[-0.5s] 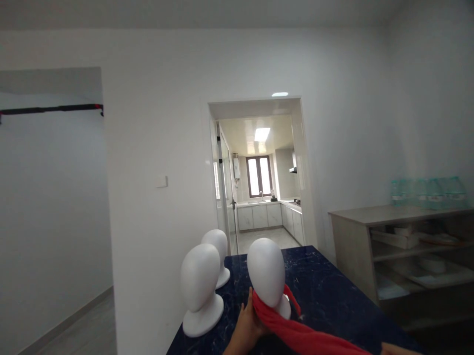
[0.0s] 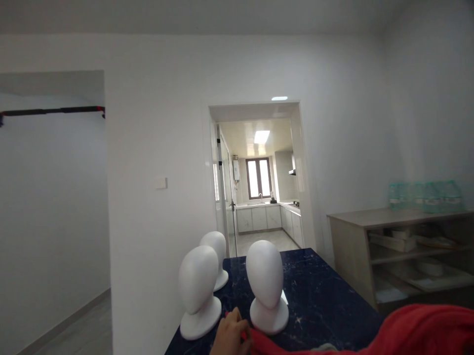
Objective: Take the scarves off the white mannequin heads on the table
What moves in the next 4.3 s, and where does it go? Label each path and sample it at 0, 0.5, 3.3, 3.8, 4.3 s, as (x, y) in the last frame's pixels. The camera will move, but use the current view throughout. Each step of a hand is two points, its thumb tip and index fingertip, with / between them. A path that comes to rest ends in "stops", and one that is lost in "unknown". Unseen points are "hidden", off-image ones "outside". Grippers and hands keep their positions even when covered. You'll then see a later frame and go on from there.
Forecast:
white foam mannequin head: (266, 283) (266, 283) hidden (168, 316) (168, 316)
red scarf: (411, 332) (337, 325) outside outside (305, 335)
left hand: (245, 342)/(250, 339) (231, 336)/(238, 329) unknown

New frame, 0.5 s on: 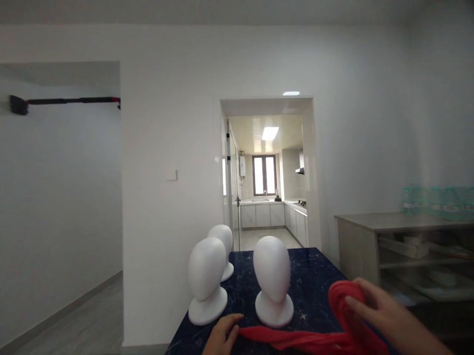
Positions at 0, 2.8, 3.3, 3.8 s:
white foam mannequin head: (273, 278) hidden (179, 302) (179, 302)
red scarf: (344, 325) (307, 352) (307, 352) (309, 333)

